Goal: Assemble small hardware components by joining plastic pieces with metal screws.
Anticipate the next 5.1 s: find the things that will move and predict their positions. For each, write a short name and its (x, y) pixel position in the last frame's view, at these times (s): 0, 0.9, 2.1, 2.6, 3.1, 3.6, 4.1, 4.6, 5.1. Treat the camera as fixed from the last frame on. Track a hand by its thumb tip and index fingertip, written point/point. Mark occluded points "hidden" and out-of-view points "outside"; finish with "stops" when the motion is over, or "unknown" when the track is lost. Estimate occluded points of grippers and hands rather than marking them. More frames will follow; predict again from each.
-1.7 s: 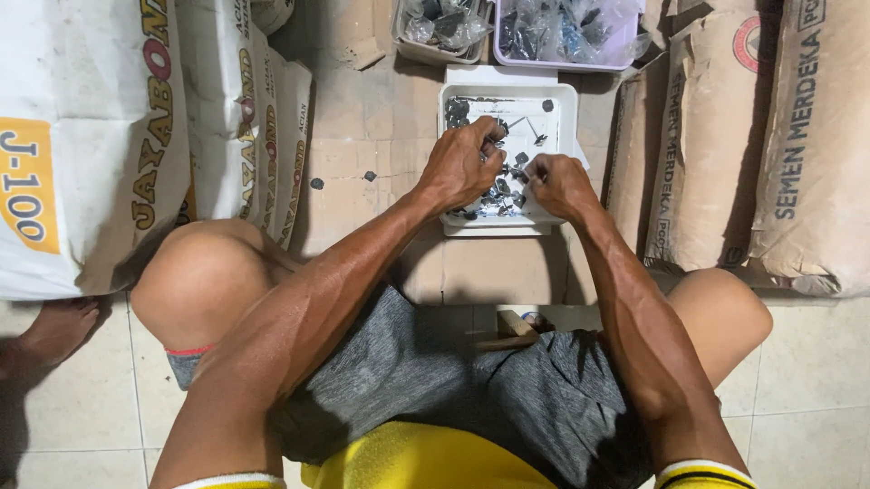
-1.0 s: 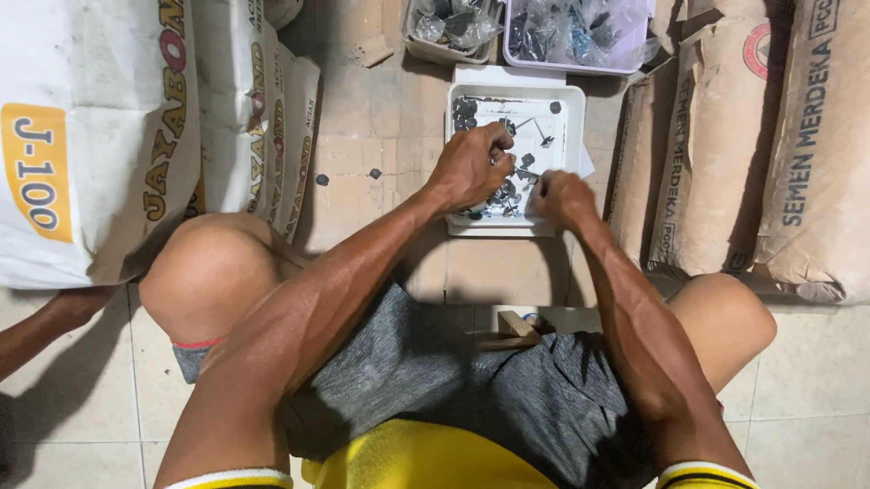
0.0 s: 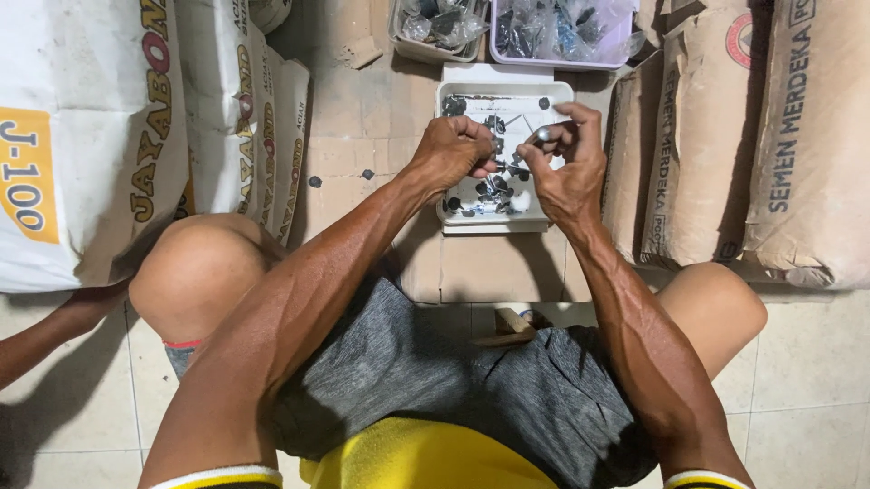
metal roofing nail: hidden (503, 183) (507, 165) (497, 145) (504, 154) hidden hidden hidden hidden
metal roofing nail: hidden hidden hidden hidden hidden hidden hidden (507, 180) (508, 151)
right hand: (526, 139)/(552, 109) (515, 191)/(501, 184) (535, 134)/(530, 124) (507, 151)/(505, 134) (504, 161)/(500, 137) (511, 193)/(505, 189) (527, 173)/(527, 169) (508, 189)/(511, 180) (506, 154)/(513, 149)

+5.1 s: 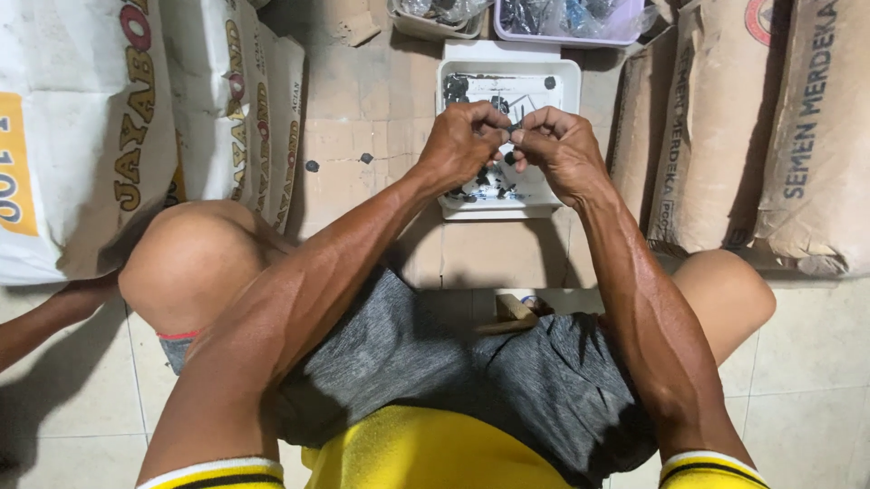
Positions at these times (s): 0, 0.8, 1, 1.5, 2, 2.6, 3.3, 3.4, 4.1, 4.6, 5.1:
metal roofing nail: (513, 130) (513, 151) (514, 147) (514, 135) hidden hidden hidden hidden hidden hidden hidden
metal roofing nail: hidden hidden hidden hidden hidden hidden hidden (506, 153) (518, 127) stops
left hand: (503, 136)/(512, 127) (495, 134)/(499, 128) (503, 138)/(504, 134) (510, 143)/(517, 142) (497, 108)/(501, 89) (508, 92)/(514, 72) (510, 95)/(514, 81) (510, 92)/(512, 83) (510, 113)/(512, 107) (515, 126)/(525, 126) (514, 128)/(525, 124)
right hand: (511, 134)/(518, 129) (526, 159)/(526, 160) (525, 156)/(524, 157) (515, 137)/(519, 143) (535, 147)/(532, 143) (498, 181)/(493, 174) (497, 183)/(496, 181) (512, 155)/(504, 156) (527, 135)/(530, 133) (529, 137)/(535, 133) (522, 134)/(527, 119)

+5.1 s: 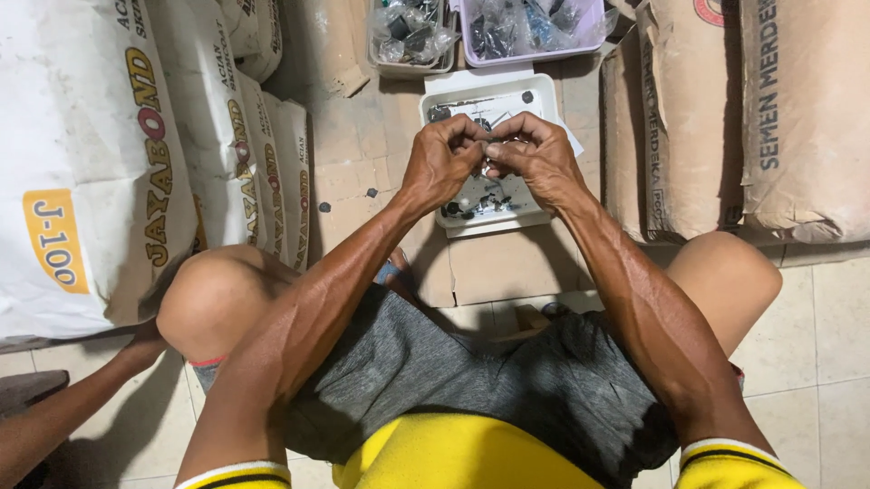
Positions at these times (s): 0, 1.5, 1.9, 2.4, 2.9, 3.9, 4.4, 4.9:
metal roofing nail: hidden hidden hidden hidden hidden hidden (516, 157) (545, 127)
left hand: (479, 145)/(488, 139) (462, 145)/(471, 135) (467, 140)/(463, 157) (455, 134)/(455, 123) (438, 131)/(447, 123) (444, 136)/(447, 125) (469, 146)/(469, 133) (540, 129)/(520, 115)
right hand: (486, 149)/(490, 134) (503, 184)/(504, 176) (490, 145)/(484, 143) (484, 139)/(475, 127) (490, 177)/(478, 161) (518, 160)/(519, 157) (519, 163)/(515, 160) (573, 131)/(563, 132)

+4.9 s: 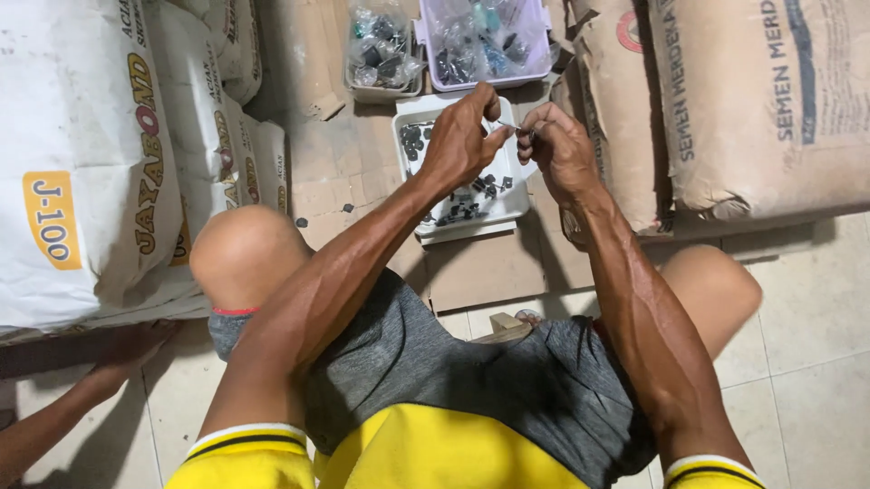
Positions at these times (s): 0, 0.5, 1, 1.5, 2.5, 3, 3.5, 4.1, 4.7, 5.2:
metal roofing nail: (511, 126) (495, 123) (482, 135) (491, 147) hidden hidden hidden hidden hidden hidden
metal roofing nail: hidden hidden hidden hidden hidden hidden hidden (508, 173) (481, 160) (485, 142)
left hand: (507, 129)/(490, 117) (476, 121)/(473, 131) (473, 138)/(469, 139) (495, 155)/(496, 151) (461, 158)/(463, 151) (472, 167)/(478, 145) (450, 165)/(449, 152) (453, 163)/(458, 147) (454, 161)/(459, 168) (469, 147)/(470, 151)
right hand: (535, 129)/(526, 130) (508, 118)/(505, 112) (488, 133)/(488, 131) (492, 147)/(497, 146) (497, 194)/(505, 186) (480, 166)/(484, 152) (503, 163)/(506, 156) (506, 184)/(507, 177) (485, 168)/(482, 153) (490, 139)/(487, 124)

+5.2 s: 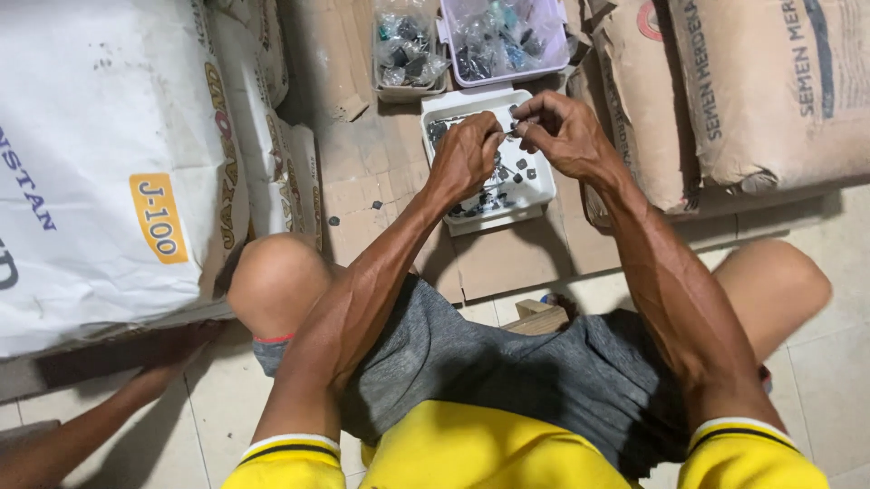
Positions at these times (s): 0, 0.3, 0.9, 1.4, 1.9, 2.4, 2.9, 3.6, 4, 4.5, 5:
metal roofing nail: (513, 132) (518, 142) (502, 167) hidden hidden hidden hidden hidden hidden hidden hidden
left hand: (496, 138)/(497, 142) (510, 149)/(510, 153) (504, 171)/(496, 164) (469, 192)/(464, 183) (495, 172)/(490, 155) (496, 181)/(500, 179) (501, 180)/(502, 186) (511, 176)/(503, 175) (504, 186)/(492, 189) (481, 154)/(472, 141) (480, 161)/(487, 153)
right hand: (519, 128)/(515, 114) (525, 144)/(519, 137) (510, 166)/(509, 156) (535, 193)/(521, 184) (503, 214)/(503, 207) (525, 188)/(517, 173) (517, 186)/(515, 174) (511, 181)/(513, 170) (514, 189)/(513, 182) (485, 204)/(485, 199) (510, 160)/(511, 151)

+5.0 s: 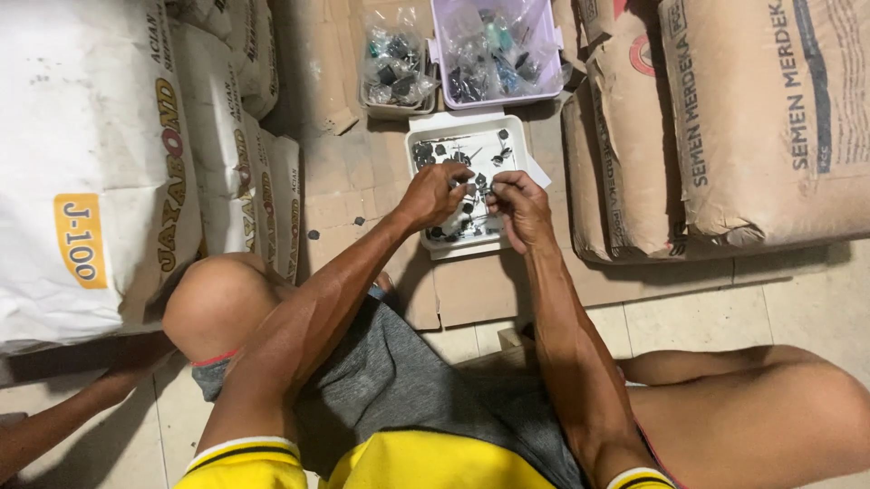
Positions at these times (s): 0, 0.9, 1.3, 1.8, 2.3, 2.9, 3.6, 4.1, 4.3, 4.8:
metal roofing nail: hidden hidden hidden hidden (481, 206) (471, 192) (479, 199) hidden hidden hidden
left hand: (463, 186)/(471, 178) (470, 199)/(472, 195) (474, 201)/(474, 192) (448, 185)/(449, 172) (449, 202)/(452, 193) (453, 201)/(452, 202) (473, 202)/(469, 198) (443, 168)/(450, 167) (460, 174)/(466, 173) (462, 176)/(467, 155)
right hand: (495, 187)/(496, 178) (482, 196)/(484, 193) (484, 187)/(489, 186) (476, 215)/(472, 203) (474, 211)/(474, 204) (471, 201)/(472, 193) (485, 195)/(484, 191) (493, 189)/(497, 179) (490, 179)/(489, 169) (505, 175)/(497, 165)

